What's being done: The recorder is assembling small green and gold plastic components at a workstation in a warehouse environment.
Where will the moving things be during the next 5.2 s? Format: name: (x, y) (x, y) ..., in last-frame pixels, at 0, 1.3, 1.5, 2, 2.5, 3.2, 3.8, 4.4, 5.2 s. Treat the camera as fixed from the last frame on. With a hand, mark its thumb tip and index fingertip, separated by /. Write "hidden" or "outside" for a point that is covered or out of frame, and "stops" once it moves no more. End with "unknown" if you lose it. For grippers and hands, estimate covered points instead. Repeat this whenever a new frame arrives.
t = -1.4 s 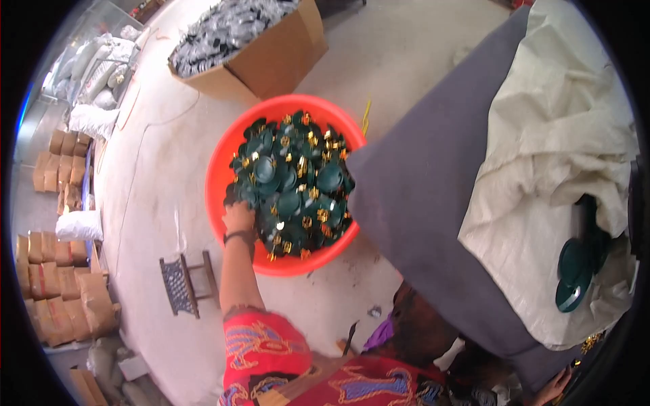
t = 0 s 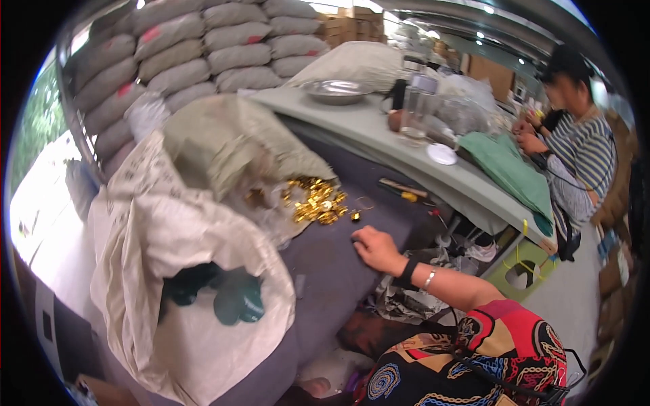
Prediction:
small gold plastic piece: (355, 216) (355, 216) (355, 216) (355, 216) (338, 220) (367, 258) (365, 351) (368, 362) hidden
green plastic disc: hidden hidden hidden hidden hidden (196, 313) (334, 354) (338, 356) hidden
left hand: outside (277, 383)/(257, 389) (281, 383)/(257, 388) (277, 396)/(248, 400) (277, 398)/(268, 396) (207, 326)/(205, 326) (348, 357)/(345, 352) (353, 360)/(347, 356) outside
right hand: (358, 245)/(355, 236) (334, 259)/(338, 256) (335, 260)/(337, 257) (341, 251)/(339, 246) (335, 220)/(330, 217) (363, 255)/(355, 251) (355, 343)/(339, 337) (360, 352)/(347, 344) (341, 293)/(330, 296)

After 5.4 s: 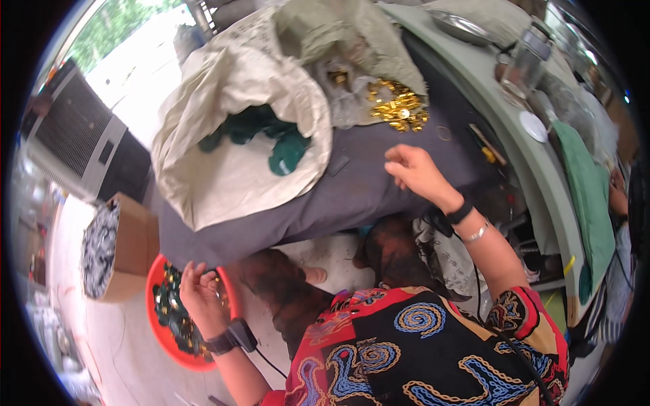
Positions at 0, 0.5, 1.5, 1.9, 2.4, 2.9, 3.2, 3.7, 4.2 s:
green plastic disc: (284, 160) (288, 157) (336, 214) (345, 227) (350, 228) hidden hidden hidden hidden
small gold plastic piece: hidden (398, 129) (370, 206) (361, 233) hidden hidden hidden hidden hidden
small gold plastic piece: hidden hidden (398, 153) (398, 153) (398, 153) (398, 153) (396, 156) (410, 161) (400, 163)
left hand: (190, 271)/(194, 261) (283, 173)/(274, 156) (339, 226)/(340, 217) (352, 243)/(352, 235) (354, 252)/(351, 240) (180, 274)/(183, 269) (201, 258)/(203, 252) (296, 154)/(292, 146) (466, 207)/(475, 195)
right hand: (389, 164)/(387, 158) (402, 138)/(404, 127) (376, 211)/(366, 197) (365, 241)/(358, 223) (357, 235)/(355, 238) (412, 156)/(408, 135) (407, 155)/(400, 146) (404, 171)/(405, 164) (381, 172)/(385, 166)

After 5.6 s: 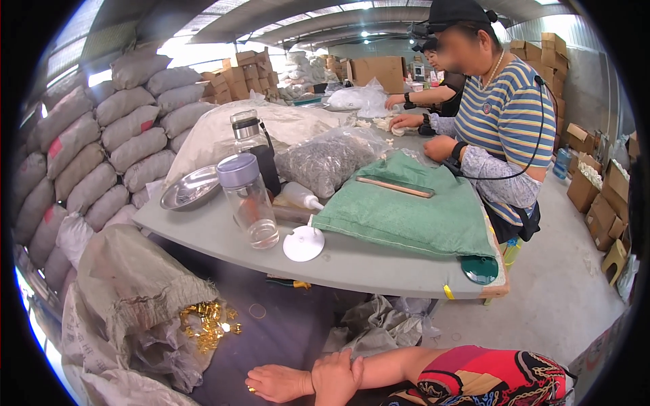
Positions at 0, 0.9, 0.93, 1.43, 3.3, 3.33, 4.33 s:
small gold plastic piece: (251, 389) (254, 393) (254, 394) (254, 394) (241, 390) (245, 386) (237, 393)
white woven sack of green discs: (112, 381) (112, 381) (112, 381) (112, 381) (112, 381) (112, 381) outside
right hand: (256, 393)/(257, 387) (259, 394)/(257, 387) (259, 394)/(258, 387) (256, 388)/(257, 383) (258, 379)/(255, 372) (260, 380)/(256, 373) (269, 383)/(258, 374)

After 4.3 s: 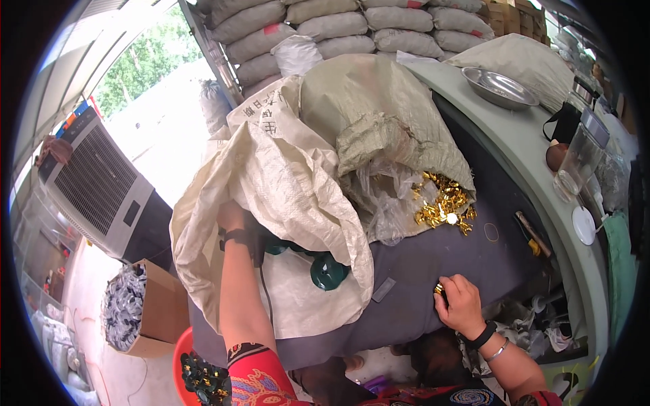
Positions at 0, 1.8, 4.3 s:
small gold plastic piece: (439, 289) (403, 290) (393, 377)
white woven sack of green discs: (272, 223) (275, 255) (275, 255)
left hand: (239, 200)/(232, 199) (243, 284)/(240, 275) (381, 382)/(383, 377)
right hand: (440, 297)/(444, 282) (419, 295)/(424, 294) (399, 382)/(394, 372)

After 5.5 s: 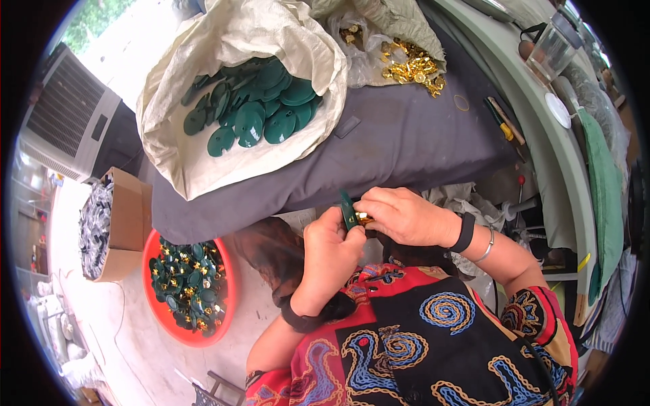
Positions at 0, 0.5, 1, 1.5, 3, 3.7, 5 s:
small gold plastic piece: (363, 217) (356, 202) hidden hidden (294, 216) hidden hidden
green plastic disc: (348, 211) (356, 196) (370, 188) (359, 196) (283, 217) hidden hidden
left hand: (356, 225)/(357, 221) (365, 214)/(355, 214) (365, 198)/(369, 192) (358, 218)/(365, 211) (283, 228)/(289, 217) outside (294, 146)/(281, 130)
right hand: (368, 223)/(362, 208) (359, 206)/(359, 205) (372, 225)/(376, 212) (375, 218)/(377, 208) (360, 173)/(359, 164) (376, 141)/(371, 132) (435, 90)/(435, 80)

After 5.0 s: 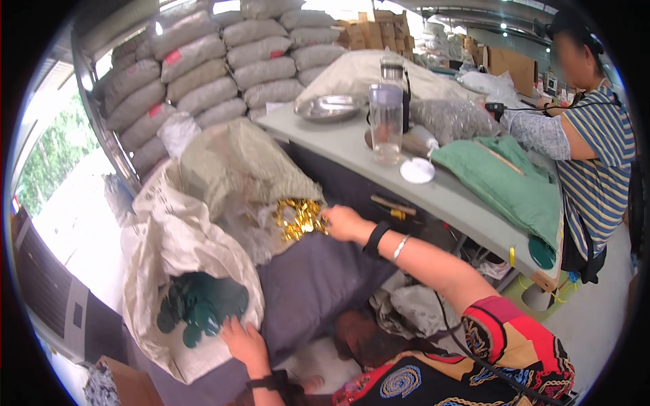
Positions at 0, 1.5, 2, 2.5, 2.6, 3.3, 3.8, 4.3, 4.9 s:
handful of gold plastic pieces: hidden hidden hidden hidden hidden hidden (299, 206) (306, 231) (302, 231)
left hand: (247, 327)/(232, 319) (252, 327)/(239, 319) (253, 330)/(239, 323) (256, 335)/(241, 327) (255, 335)/(241, 327) (260, 337)/(245, 326) (257, 337)/(242, 328) (258, 333)/(243, 324) (254, 328)/(241, 320)
right hand: (325, 229)/(322, 219) (339, 175)/(339, 164) (283, 234)/(278, 229) (263, 178)/(260, 170) (265, 168)/(264, 160) (254, 214)/(255, 206) (252, 224)/(253, 216) (278, 225)/(277, 211) (316, 243)/(311, 230)

